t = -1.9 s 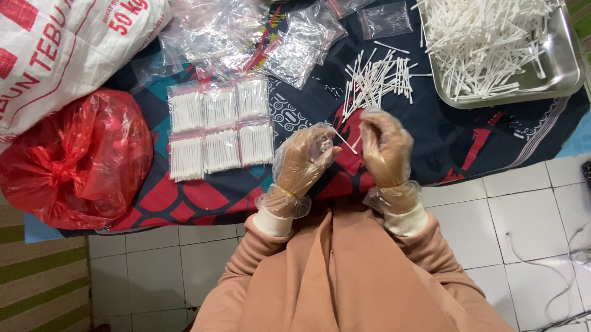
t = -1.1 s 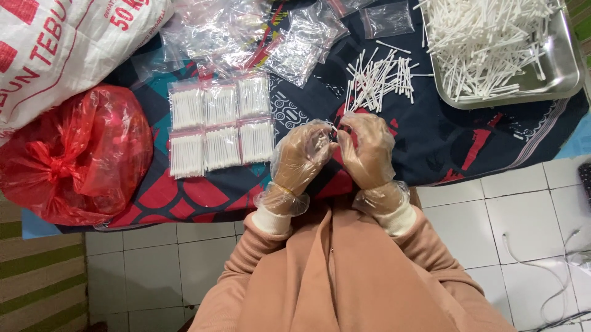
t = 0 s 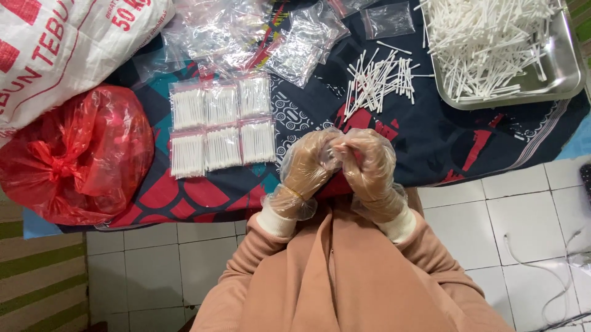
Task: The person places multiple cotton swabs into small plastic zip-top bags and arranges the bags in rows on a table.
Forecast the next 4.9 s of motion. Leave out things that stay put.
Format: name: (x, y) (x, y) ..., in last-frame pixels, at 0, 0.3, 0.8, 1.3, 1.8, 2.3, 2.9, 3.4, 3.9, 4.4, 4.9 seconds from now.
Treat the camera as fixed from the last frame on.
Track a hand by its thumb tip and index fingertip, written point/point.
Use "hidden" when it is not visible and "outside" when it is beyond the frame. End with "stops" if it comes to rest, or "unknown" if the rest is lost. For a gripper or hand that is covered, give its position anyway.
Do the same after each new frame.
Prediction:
small clear zip bag of cotton swabs: (329, 150) (327, 150) (320, 143) (329, 136) (328, 136) (326, 140) (329, 143) (333, 147) (339, 146) (335, 144) (321, 141)
left hand: (348, 153)/(343, 133) (339, 154)/(332, 130) (344, 158)/(330, 137) (341, 145)/(338, 143) (334, 149)/(324, 156) (335, 149)/(322, 157) (333, 148)/(324, 154) (333, 156)/(332, 156) (335, 150)/(331, 151) (333, 145)/(331, 143) (330, 146)/(328, 143)
right hand: (331, 143)/(338, 141) (330, 147)/(329, 144) (332, 157)/(332, 155) (329, 142)/(335, 140) (333, 151)/(337, 149) (334, 153)/(342, 152) (338, 151)/(346, 149) (335, 151)/(345, 153) (348, 138)/(350, 143) (341, 142)/(343, 140) (374, 121)/(382, 112)

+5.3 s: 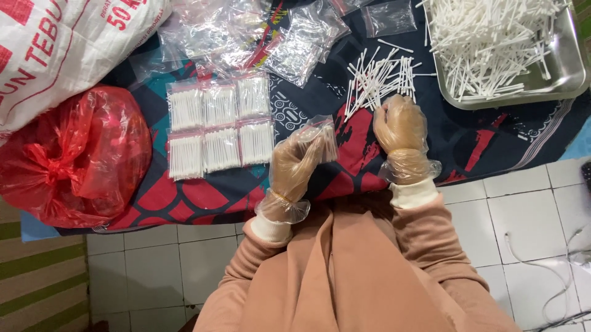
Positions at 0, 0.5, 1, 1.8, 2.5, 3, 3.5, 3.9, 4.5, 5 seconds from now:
small clear zip bag of cotton swabs: (318, 138) (318, 138) (331, 143) (323, 141) (329, 141) (335, 148) (338, 149) (330, 145) (320, 136) (320, 137)
white cotton swab: hidden (379, 112) (361, 135) hidden hidden hidden hidden hidden hidden hidden
white cotton swab: hidden hidden hidden hidden (384, 112) (352, 140) (359, 139) hidden hidden hidden
left hand: (327, 139)/(326, 141) (331, 138)/(327, 139) (336, 144)/(334, 146) (324, 143)/(323, 142) (332, 142)/(331, 141) (338, 151)/(338, 147) (338, 152)/(341, 149) (335, 148)/(335, 142) (319, 140)/(318, 136) (322, 138)/(320, 136)
right hand: (378, 111)/(387, 112) (383, 121)/(383, 114) (383, 127)/(382, 127) (379, 119)/(387, 117) (394, 109)/(396, 115) (366, 137)/(367, 135) (375, 126)/(386, 120) (348, 136)/(344, 140) (350, 123)/(363, 118) (371, 126)/(372, 118)

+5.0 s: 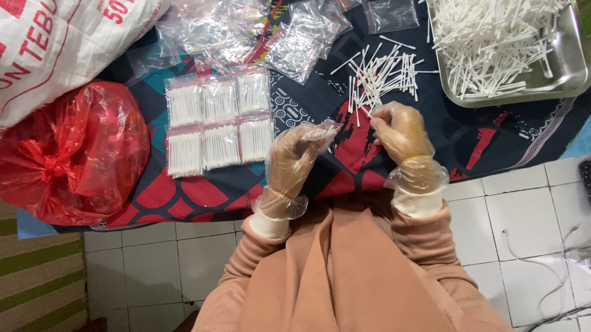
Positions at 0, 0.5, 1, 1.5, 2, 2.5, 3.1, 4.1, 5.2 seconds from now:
small clear zip bag of cotton swabs: (320, 135) (329, 143) (334, 147) (333, 153) (342, 162) (342, 170) (338, 156) (334, 146) (259, 91)
white cotton swab: (365, 111) (354, 131) hidden hidden hidden hidden hidden hidden hidden
left hand: (322, 136)/(320, 134) (333, 147)/(332, 144) (337, 151)/(340, 147) (332, 150)/(332, 149) (339, 159)/(338, 154) (344, 159)/(341, 153) (341, 146)/(337, 144) (329, 136)/(329, 141) (228, 96)/(226, 100)
right hand: (371, 123)/(372, 115) (380, 125)/(370, 124) (343, 134)/(347, 133) (341, 148)/(339, 141) (345, 141)/(332, 131) (335, 158)/(331, 153) (346, 147)/(347, 140) (334, 138)/(334, 140) (265, 78)/(258, 83)

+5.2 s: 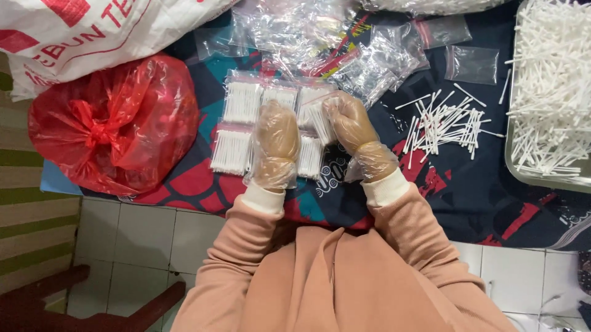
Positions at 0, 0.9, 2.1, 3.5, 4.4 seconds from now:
small clear zip bag of cotton swabs: (321, 116) (332, 99) (341, 64) (274, 98) (468, 267)
small clear zip bag of cotton swabs: (242, 99) (239, 98) (242, 98) (251, 113) (251, 113)
left hand: (286, 110)/(284, 114) (254, 119)/(246, 112) (256, 109)/(242, 110) (295, 125)/(289, 104) (424, 146)/(436, 119)
right hand: (332, 105)/(323, 107) (324, 108)/(320, 111) (333, 89)/(327, 100) (333, 99)/(336, 79) (460, 174)/(475, 146)

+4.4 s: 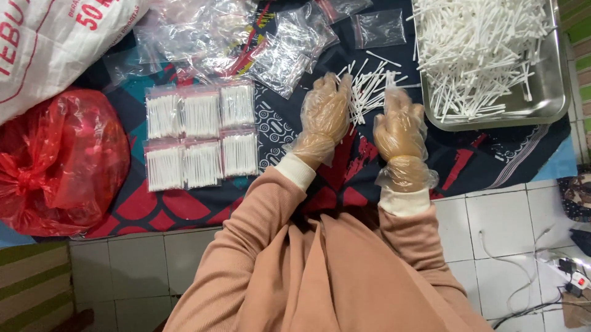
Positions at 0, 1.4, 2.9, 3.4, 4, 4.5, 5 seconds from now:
small pile of loose cotton swabs: (368, 89) (358, 97) (362, 88) stops
white cotton swab: hidden (386, 84) (342, 158) stops
white cotton swab: hidden hidden (345, 120) (344, 132) (341, 132) hidden hidden
left hand: (342, 103)/(345, 75) (342, 97)/(338, 82) (334, 127)/(336, 120) (335, 129)/(338, 125) (330, 127)/(327, 131) (337, 148)/(332, 144) (343, 135)/(341, 131)
right hand: (379, 122)/(387, 94) (387, 96)/(390, 91) (351, 137)/(355, 133) (347, 140)/(353, 139) (349, 131)/(353, 131) (343, 121)/(348, 114) (381, 124)/(380, 118)

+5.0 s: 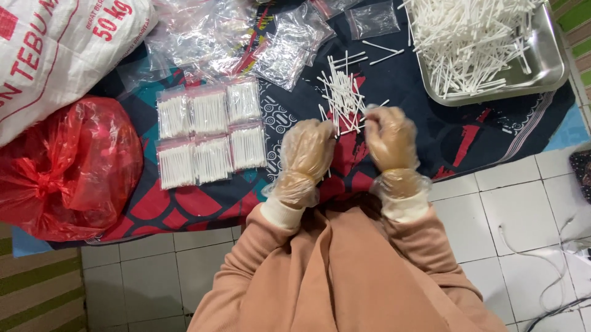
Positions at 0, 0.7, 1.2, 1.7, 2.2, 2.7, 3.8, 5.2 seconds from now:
white cotton swab: (352, 129) (368, 121) (348, 133) (312, 152) hidden hidden hidden hidden
white cotton swab: hidden hidden hidden (349, 118) (347, 122) (338, 136) hidden hidden
left hand: (332, 141)/(329, 137) (350, 129)/(344, 122) (349, 139)/(347, 134) (314, 139)/(309, 144) (320, 137)/(312, 142) (335, 143)/(336, 144) (331, 126)/(332, 108) (320, 120)/(313, 118)
right hand: (367, 125)/(365, 119) (384, 128)/(383, 127) (364, 130)/(366, 133) (355, 130)/(355, 122) (357, 129)/(357, 129) (344, 122)/(347, 117) (351, 126)/(351, 126) (342, 127)/(343, 124)

